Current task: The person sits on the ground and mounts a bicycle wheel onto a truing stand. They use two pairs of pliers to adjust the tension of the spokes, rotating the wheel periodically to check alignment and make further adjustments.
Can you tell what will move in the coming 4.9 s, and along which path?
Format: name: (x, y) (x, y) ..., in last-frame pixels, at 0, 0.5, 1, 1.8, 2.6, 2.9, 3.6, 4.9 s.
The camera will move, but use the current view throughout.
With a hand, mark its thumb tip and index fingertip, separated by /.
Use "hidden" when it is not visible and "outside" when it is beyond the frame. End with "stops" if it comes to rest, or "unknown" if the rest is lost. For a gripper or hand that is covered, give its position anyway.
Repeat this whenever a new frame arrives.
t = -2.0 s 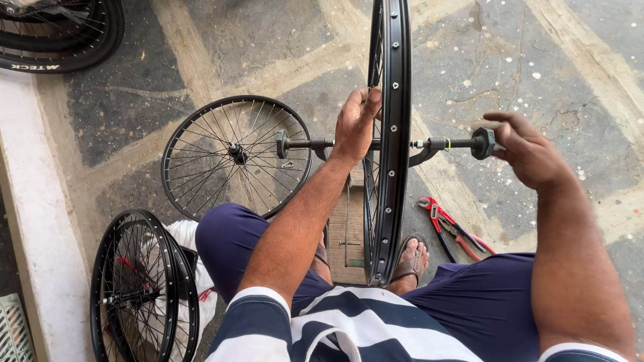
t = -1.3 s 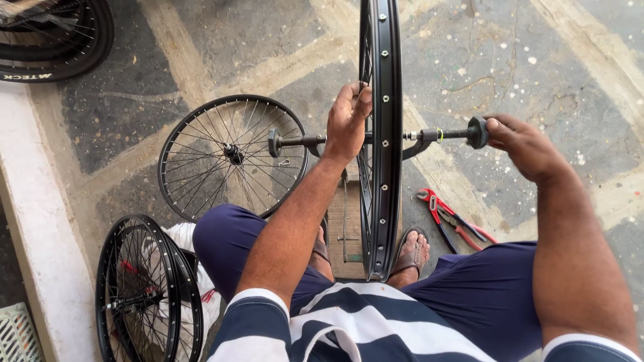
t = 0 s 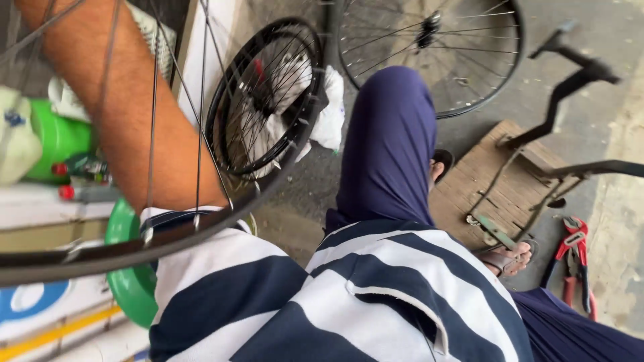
black spoked bicycle wheel: hidden hidden (198, 107) (238, 91) hidden hidden hidden hidden
black spoked bicycle wheel: (429, 32) (429, 32) (429, 32) (429, 32) (429, 32) (402, 29) outside (595, 92)

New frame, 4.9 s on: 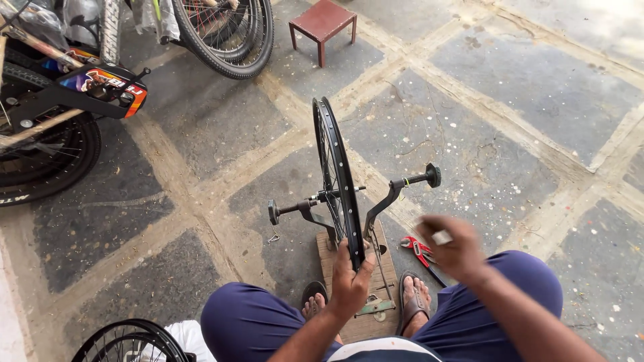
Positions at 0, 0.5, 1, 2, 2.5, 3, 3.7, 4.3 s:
black spoked bicycle wheel: (337, 191) (345, 190) (348, 192) (394, 190) (388, 190) (391, 191) (390, 201) (375, 209)
left hand: (370, 255)/(366, 243) (382, 260)/(373, 250) (389, 280)/(379, 258) (284, 245)/(265, 236) (284, 241)/(266, 232) (285, 248)/(269, 238) (358, 214)/(346, 183) (363, 223)/(351, 200)
right hand: (420, 231)/(421, 219) (362, 200)/(358, 206) (348, 195)/(350, 199) (389, 208)/(390, 208) (387, 206)/(386, 206) (387, 206)/(386, 208) (380, 216)/(379, 215) (370, 221)/(368, 231)

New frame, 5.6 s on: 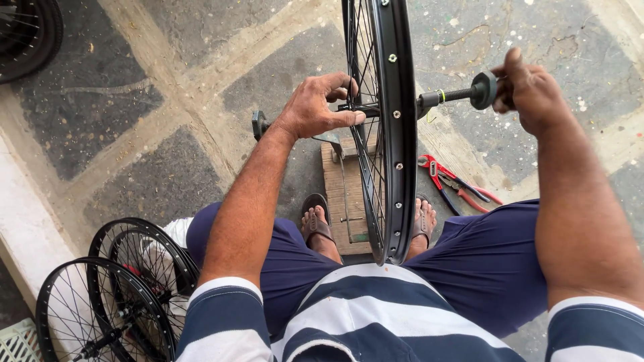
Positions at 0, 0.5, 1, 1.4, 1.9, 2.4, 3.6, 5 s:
black spoked bicycle wheel: (379, 109) (392, 110) (402, 111) (394, 86) stops
black truing stand screw knob: (483, 90) (485, 81) (487, 71) (489, 62) (489, 62) (489, 75) (493, 65) (480, 54)
right hand: (513, 51)/(489, 76) (455, 158)/(456, 153) (414, 206)/(409, 203) (405, 198)/(397, 196) (409, 196)/(406, 185) (503, 81)/(492, 66) (456, 70)/(475, 47) (458, 58)/(471, 63)

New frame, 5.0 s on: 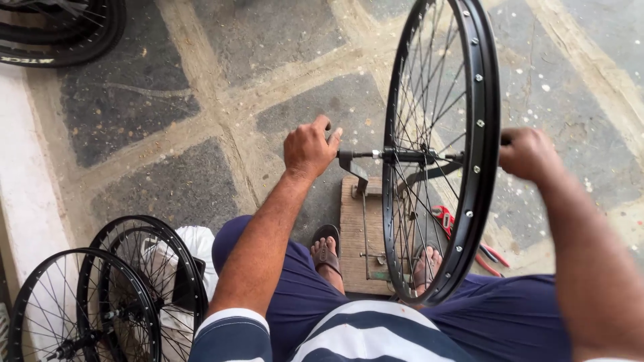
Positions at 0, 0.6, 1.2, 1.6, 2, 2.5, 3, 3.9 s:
black truing stand screw knob: (511, 143) hidden hidden hidden hidden (512, 142) (517, 140) (520, 154)
right hand: (488, 140)/(499, 147) (497, 127)/(504, 131) (490, 129)/(509, 137) unknown

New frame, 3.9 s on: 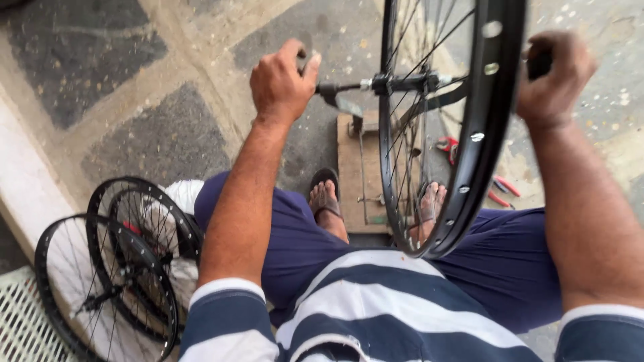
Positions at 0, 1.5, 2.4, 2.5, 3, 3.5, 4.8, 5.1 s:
black truing stand screw knob: (539, 62) hidden (529, 62) (517, 68) (520, 50) (513, 75) (526, 73) (526, 73)
left hand: (317, 57)/(304, 57) (316, 63)/(298, 67) (314, 59)/(301, 60) (313, 57)/(300, 61) (308, 57)/(297, 63) (307, 62)/(294, 65) (361, 94)/(343, 71) (358, 89)/(342, 67)
right hand: (530, 43)/(533, 43) (523, 53)/(536, 53) (515, 48)/(520, 53) (511, 50)/(515, 57) (509, 48)/(520, 55) (499, 51)/(508, 52) (448, 69)/(457, 67) (433, 96)/(441, 60)

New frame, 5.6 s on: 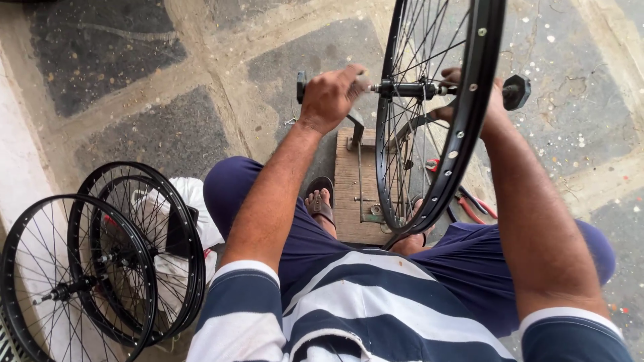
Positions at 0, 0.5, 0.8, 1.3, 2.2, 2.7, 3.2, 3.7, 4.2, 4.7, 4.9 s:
left hand: (368, 86)/(360, 73) (366, 82)/(360, 69) (370, 87)/(361, 68) (376, 83)/(371, 68) (366, 80)/(366, 66) (431, 93)/(441, 42) (367, 201)/(369, 195) (391, 230)/(381, 210) (389, 222)/(376, 217) (385, 219)/(375, 219) (382, 219)/(374, 218)
right hand: (432, 115)/(448, 80) (429, 112)/(448, 74) (430, 112)/(448, 74) (429, 103)/(436, 76) (436, 81)/(439, 82) (436, 82)/(439, 86) (436, 83)/(440, 74) (435, 88)/(437, 81) (438, 88)/(436, 86) (439, 83)/(440, 93) (440, 84)/(442, 93)

